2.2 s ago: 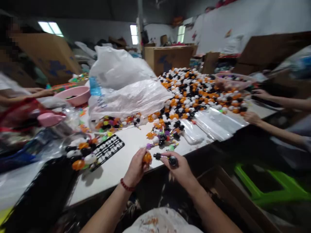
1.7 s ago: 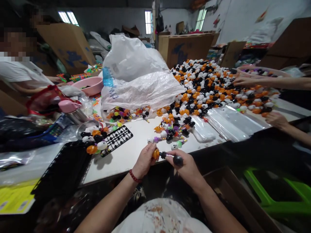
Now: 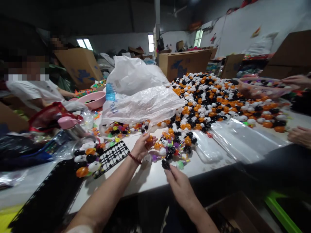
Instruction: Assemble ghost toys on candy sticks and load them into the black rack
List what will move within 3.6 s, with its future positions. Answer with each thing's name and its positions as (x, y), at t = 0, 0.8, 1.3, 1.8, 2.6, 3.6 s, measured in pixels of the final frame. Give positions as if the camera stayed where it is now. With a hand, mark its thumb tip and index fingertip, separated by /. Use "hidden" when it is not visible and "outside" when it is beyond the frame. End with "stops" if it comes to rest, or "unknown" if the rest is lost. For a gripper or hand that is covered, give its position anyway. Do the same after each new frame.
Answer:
orange ghost head: (150, 140) (145, 168) (141, 170) (144, 170) (142, 169) (144, 174)
candy stick with black collar: (166, 165) (151, 174) (149, 175) (151, 171) (150, 173) (151, 178)
left hand: (151, 133)/(152, 135) (144, 161)/(149, 162) (143, 168)/(146, 168) (142, 163)/(145, 165) (140, 163)/(144, 165) (140, 170)/(145, 174)
right hand: (166, 168)/(164, 173) (152, 177)/(153, 187) (148, 176)/(152, 188) (150, 176)/(149, 176) (149, 177)/(150, 169) (149, 179)/(152, 181)

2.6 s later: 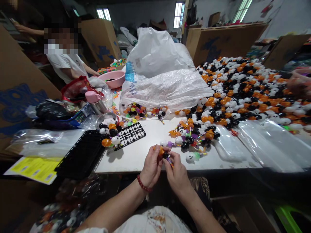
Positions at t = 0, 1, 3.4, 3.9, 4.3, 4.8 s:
orange ghost head: (161, 151) (162, 156) hidden hidden hidden (146, 169)
candy stick with black collar: (166, 157) (167, 161) hidden hidden hidden (153, 170)
left hand: (159, 146)/(162, 148) (158, 152)/(161, 157) unknown
right hand: (166, 160)/(167, 153) (166, 162)/(167, 164) unknown

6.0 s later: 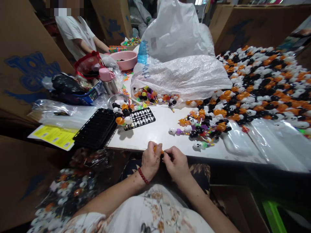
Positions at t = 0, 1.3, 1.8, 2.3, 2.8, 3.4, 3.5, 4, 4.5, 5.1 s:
orange ghost head: (157, 150) (158, 149) (156, 142) (156, 140) (160, 136) (159, 135) (159, 135) (165, 122) stops
candy stick with black collar: (163, 153) (163, 150) (164, 145) (163, 146) (160, 144) (160, 143) (160, 144) (164, 128) stops
white ghost stick with purple collar: (175, 131) (175, 131) (175, 131) (175, 131) (175, 131) (175, 131) (175, 131) (175, 131) (174, 127) (150, 127)
black grid rack with ghost toys: (139, 118) (139, 118) (139, 118) (139, 118) (139, 118) (139, 118) (139, 118) (145, 126) (144, 125) (140, 126)
left hand: (160, 145)/(158, 149) (158, 140)/(156, 150) (156, 140)/(155, 138) (156, 140)/(155, 135) (148, 140)/(149, 136) (146, 135)/(146, 127) (146, 139)/(147, 131) (148, 147)/(150, 138) (129, 140)/(132, 129) (130, 131)/(135, 124)
right hand: (166, 153)/(164, 155) (160, 152)/(163, 149) (169, 148)/(166, 144) (167, 149)/(165, 146) (161, 148)/(161, 148) (162, 147)/(159, 145) (163, 147)/(159, 145) (173, 134)/(170, 130) (177, 130)/(177, 127) (145, 134)/(147, 133)

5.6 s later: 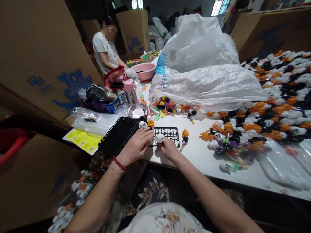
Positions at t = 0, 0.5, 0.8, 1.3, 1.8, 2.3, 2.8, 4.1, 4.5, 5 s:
candy stick with black collar: (185, 141) (185, 141) (185, 141) (187, 135) hidden hidden hidden hidden hidden hidden
black ghost stick with red collar: hidden hidden hidden hidden (192, 111) (192, 111) (195, 110) (197, 129) (177, 127) (178, 126)
black grid rack with ghost toys: (162, 137) (165, 136) (166, 136) (167, 137) (167, 139) (167, 137) (168, 135) stops
left hand: (148, 142)/(157, 134) (156, 142)/(164, 133) (158, 141)/(164, 134) (160, 137)/(165, 132) (159, 135)/(164, 132) (161, 137)/(166, 129) (164, 140)/(166, 130) (163, 138)/(165, 128) (156, 129)/(161, 124) (160, 131)/(160, 129)
right hand: (159, 143)/(157, 142) (159, 144)/(156, 142) (169, 145)/(163, 140) (184, 136)/(180, 134) (159, 132)/(159, 133) (160, 136)/(153, 134) (190, 117)/(187, 115) (181, 136)/(179, 136) (162, 134)/(164, 134) (161, 134)/(162, 132)

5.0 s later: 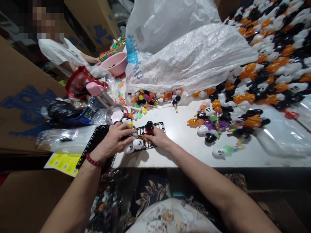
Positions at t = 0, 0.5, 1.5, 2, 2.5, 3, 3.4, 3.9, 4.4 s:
black ghost stick with red collar: (149, 128) (152, 126) (156, 123) (152, 126) (147, 129) (146, 129) (146, 126) (144, 131) (145, 132)
left hand: (135, 136)/(137, 133) (144, 138)/(146, 132) (142, 128)/(133, 132) (142, 134)/(137, 136) (139, 137)/(138, 139) (138, 136)/(137, 139) stops

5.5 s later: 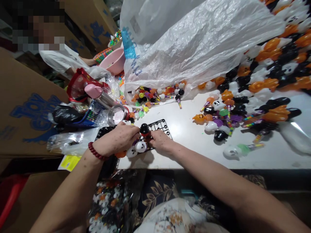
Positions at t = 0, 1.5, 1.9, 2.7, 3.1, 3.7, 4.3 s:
black ghost stick with red collar: (144, 131) (143, 138) (143, 138) (144, 139) (144, 144) (144, 144) (141, 163)
white ghost stick with green collar: (238, 151) (238, 151) (238, 151) (238, 151) (238, 151) (238, 151) (167, 149)
black grid rack with ghost toys: (152, 135) (152, 134) (152, 134) (148, 136) (148, 136) (156, 143) (160, 158)
left hand: (139, 135)/(135, 140) (136, 138)/(144, 135) (142, 138)/(142, 135) (146, 143)/(151, 132) (165, 167)/(168, 163) (162, 165)/(162, 153) (147, 186)/(151, 174)
right hand: (149, 142)/(145, 140) (148, 141)/(145, 142) (148, 141)/(145, 141) (146, 143)/(146, 142) (154, 143)/(149, 140) (245, 149)/(238, 141) (179, 145)/(173, 145)

